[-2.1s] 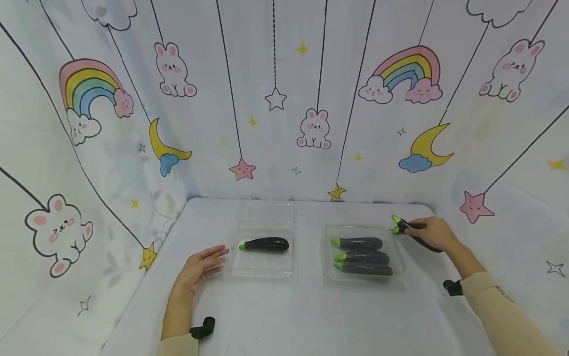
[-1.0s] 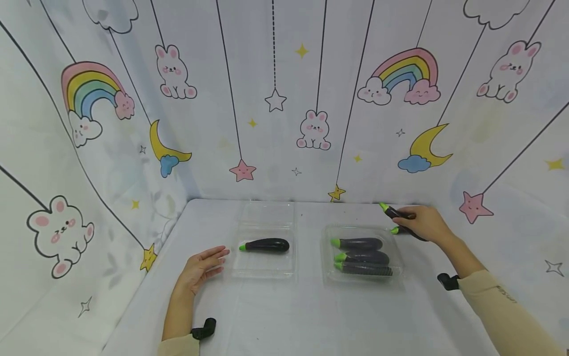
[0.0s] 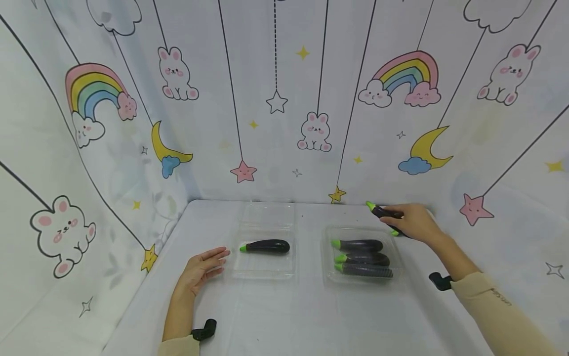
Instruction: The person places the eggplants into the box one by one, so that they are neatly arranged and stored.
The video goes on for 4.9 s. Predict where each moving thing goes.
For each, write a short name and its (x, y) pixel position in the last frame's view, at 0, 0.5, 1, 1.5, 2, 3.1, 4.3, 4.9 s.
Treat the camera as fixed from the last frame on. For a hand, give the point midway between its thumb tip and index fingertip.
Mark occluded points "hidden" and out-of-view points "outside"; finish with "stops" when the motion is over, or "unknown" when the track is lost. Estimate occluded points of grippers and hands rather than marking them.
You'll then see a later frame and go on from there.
dark purple eggplant with green stem: (390, 219) (382, 218) (373, 216) (362, 215) (349, 219) (323, 218) (299, 225) (278, 236)
right hand: (386, 216) (378, 215) (369, 214) (357, 214) (344, 216) (319, 216) (293, 225) (273, 237)

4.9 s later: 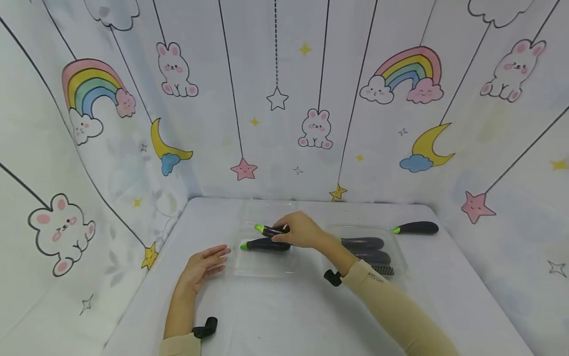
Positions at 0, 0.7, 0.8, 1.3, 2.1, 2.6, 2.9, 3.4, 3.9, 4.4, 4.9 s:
dark purple eggplant with green stem: (278, 234) (265, 245) (265, 246) (263, 251) (266, 249) (266, 249) stops
right hand: (273, 235) (260, 248) (259, 249) (258, 257) (262, 250) (262, 251) (263, 250) (276, 241) (299, 228) (317, 222) (331, 220)

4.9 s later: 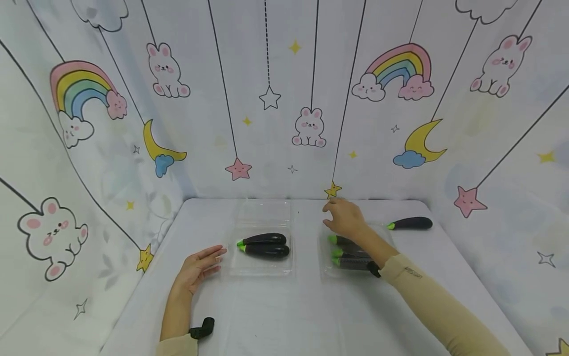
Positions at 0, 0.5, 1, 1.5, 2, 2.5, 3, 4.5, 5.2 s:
right hand: (326, 218) (345, 218) (358, 218) (367, 216) (376, 213) (388, 215) (401, 217) (409, 224) (411, 217)

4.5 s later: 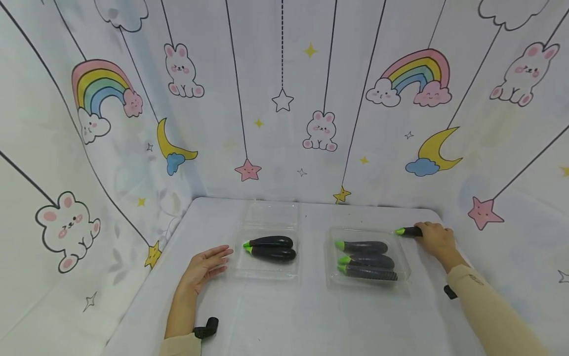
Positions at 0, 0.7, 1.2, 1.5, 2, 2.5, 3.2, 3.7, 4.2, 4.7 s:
dark purple eggplant with green stem: (419, 232) (420, 226) (417, 221) (411, 216) (403, 211) (391, 205) (368, 206) (359, 207) (350, 210) (339, 213)
right hand: (421, 233) (422, 226) (416, 219) (411, 214) (407, 207) (395, 200) (371, 201) (361, 202) (352, 206) (342, 208)

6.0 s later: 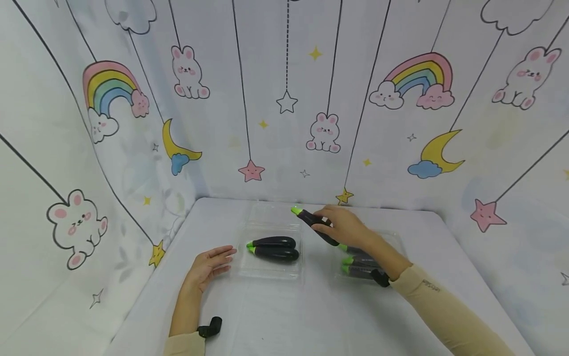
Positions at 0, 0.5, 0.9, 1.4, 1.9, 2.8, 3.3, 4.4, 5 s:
dark purple eggplant with green stem: (317, 224) (303, 232) (289, 237) (277, 241) (273, 255) (270, 266) (270, 267) (277, 268) (277, 268)
left hand: (231, 253) (231, 254) (231, 253) (231, 253) (232, 253) (232, 253) (232, 253) (230, 244) (236, 233)
right hand: (315, 223) (301, 230) (287, 236) (276, 241) (271, 254) (270, 268) (270, 268) (289, 230) (308, 226)

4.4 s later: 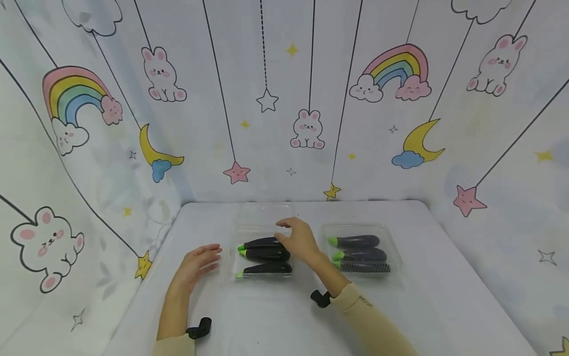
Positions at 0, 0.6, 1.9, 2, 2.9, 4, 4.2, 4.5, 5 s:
left hand: (218, 250) (224, 237) (232, 229) (232, 229) (231, 230) (230, 230) (230, 231) (228, 234) (229, 239)
right hand: (277, 230) (297, 225) (297, 227) (297, 227) (297, 226) (296, 226) (296, 227) (296, 231) (299, 232)

